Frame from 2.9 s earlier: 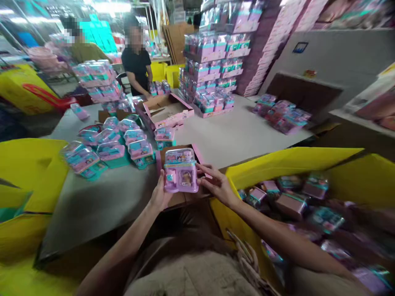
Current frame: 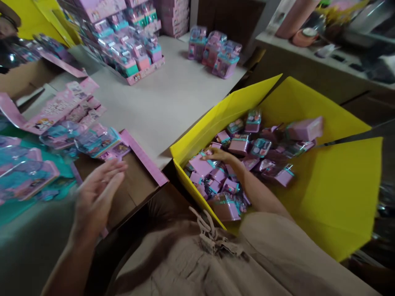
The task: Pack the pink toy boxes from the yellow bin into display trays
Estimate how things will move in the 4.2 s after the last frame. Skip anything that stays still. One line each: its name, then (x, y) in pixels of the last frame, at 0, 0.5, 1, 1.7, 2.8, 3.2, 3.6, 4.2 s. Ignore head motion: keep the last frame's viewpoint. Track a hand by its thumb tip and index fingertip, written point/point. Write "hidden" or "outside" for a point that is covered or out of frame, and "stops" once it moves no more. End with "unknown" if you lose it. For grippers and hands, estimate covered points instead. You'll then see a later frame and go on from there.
pink cardboard display tray: (123, 183) (123, 183) (131, 178) (146, 181) (147, 183) (125, 191) stops
purple toy box with clear lid: (104, 144) (104, 144) (104, 144) (104, 144) (104, 144) (113, 150) (115, 148) (114, 146)
purple toy box with clear lid: hidden (120, 174) (26, 166) (76, 174) (91, 172) (89, 166) (91, 165) (86, 168)
left hand: (128, 173)/(120, 159) (100, 175)/(137, 172) (72, 186)/(74, 178) (96, 192)/(98, 183) (99, 193)/(95, 179) (94, 172)/(71, 148) (98, 167)/(78, 140) (108, 155)/(100, 136)

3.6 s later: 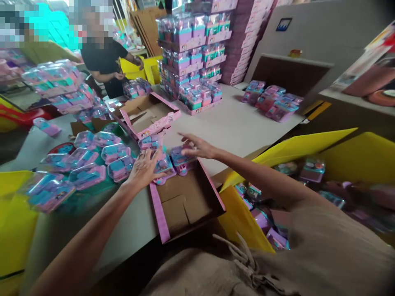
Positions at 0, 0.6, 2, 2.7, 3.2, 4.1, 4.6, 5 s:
pink cardboard display tray: (184, 199) (182, 197) (175, 204) (175, 200) (171, 207) (171, 206) (171, 202) (170, 201)
purple toy box with clear lid: (181, 159) (183, 157) (175, 165) (176, 172) (178, 173) (175, 175) stops
purple toy box with clear lid: (162, 167) (160, 168) (151, 173) (140, 169) stops
left hand: (165, 170)/(161, 146) (179, 163)/(175, 147) (172, 170)/(170, 153) (168, 174)/(173, 158) (168, 172)/(175, 159) (166, 175)/(174, 160) (168, 175)/(174, 160) (170, 172)/(173, 160)
right hand: (181, 150)/(179, 134) (197, 161)/(197, 164) (191, 158)/(186, 153) (192, 162)/(194, 160) (190, 167)/(187, 163) (188, 165)/(190, 163) (189, 162)/(192, 161) (190, 161)/(187, 163)

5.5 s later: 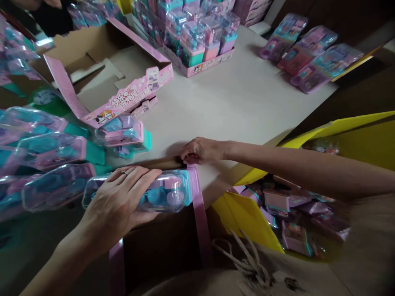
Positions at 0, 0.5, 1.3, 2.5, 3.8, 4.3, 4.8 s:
pink cardboard display tray: (160, 238) (159, 232) (171, 227) (171, 225) (171, 230) (160, 225) (163, 227)
purple toy box with clear lid: (168, 190) (166, 187) (170, 184) (170, 184) (171, 166) (164, 163) (164, 163)
purple toy box with clear lid: (100, 193) (100, 191) (116, 181) (116, 181) (133, 176) (113, 172) (113, 172)
left hand: (154, 196)/(163, 173) (158, 195)/(161, 172) (183, 153)/(184, 158) (184, 148)/(187, 155) (187, 178)/(188, 150) (114, 222)/(109, 206) unknown
right hand: (186, 161)/(188, 167) (184, 161)/(180, 154) (196, 164)/(191, 158) (189, 157)/(185, 152) (195, 176)/(195, 178) (189, 177)/(185, 173) (188, 185)/(184, 168)

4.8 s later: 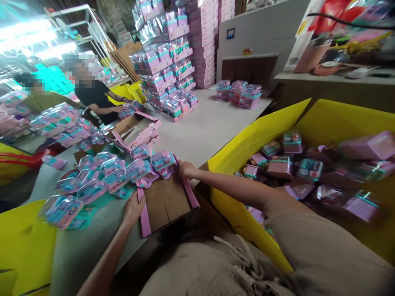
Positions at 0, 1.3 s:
right hand: (181, 176)/(178, 167) (169, 165)/(159, 151)

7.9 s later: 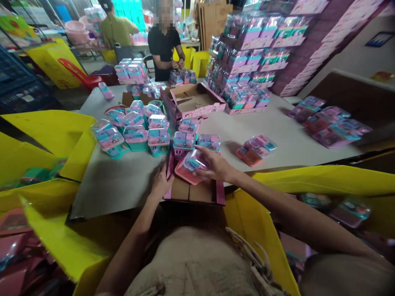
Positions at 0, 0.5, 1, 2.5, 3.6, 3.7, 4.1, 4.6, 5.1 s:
pink toy box with clear lid: (193, 166) (183, 165) stops
pink toy box with clear lid: (256, 150) (256, 150) (256, 150) (216, 165) (209, 167) (209, 166) (211, 162) stops
left hand: (170, 173)/(168, 162) (170, 176)/(172, 174) (175, 171)/(174, 160) (223, 196)/(222, 193) (192, 168)/(194, 149) (194, 167)/(195, 148) (172, 157)/(162, 143) (185, 160)/(180, 137) (163, 143)/(159, 133)
right hand: (195, 174)/(192, 148) (178, 170)/(170, 150) (251, 143)/(264, 125) (221, 173)/(218, 151) (206, 171)/(199, 153) (204, 171)/(197, 153) (225, 162)/(225, 150) (240, 156)/(245, 134) (215, 167)/(205, 164)

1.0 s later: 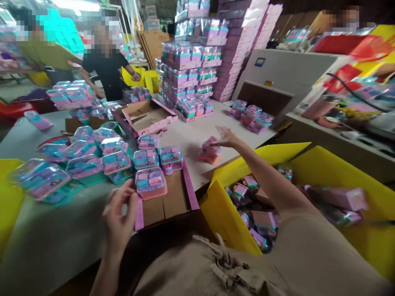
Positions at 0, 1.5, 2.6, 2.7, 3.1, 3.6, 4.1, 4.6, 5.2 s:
pink cardboard display tray: (167, 196) (165, 200) (167, 198) (167, 198) (167, 198) (167, 198) (167, 198) (167, 198) (160, 202)
pink toy box with clear lid: (210, 150) (181, 174) (176, 178) (175, 176) (175, 173) stops
teal toy box with clear lid: (118, 166) (118, 166) (118, 166) (118, 166) (118, 166) (118, 166) (118, 167) (114, 198) (178, 195)
left hand: (136, 195)/(134, 184) (195, 202)/(195, 198) (159, 184)/(156, 165) (160, 183)/(157, 164) (132, 181)/(118, 169) (148, 179)/(136, 158) (122, 167)/(115, 158) (117, 209)/(103, 173) (177, 211)/(161, 190)
right hand: (205, 145)/(211, 128) (186, 180)/(178, 160) (173, 183)/(162, 168) (171, 184)/(160, 168) (187, 169)/(186, 158) (195, 161)/(194, 141) (172, 180)/(163, 180) (160, 202)/(149, 170) (193, 200)/(184, 180)

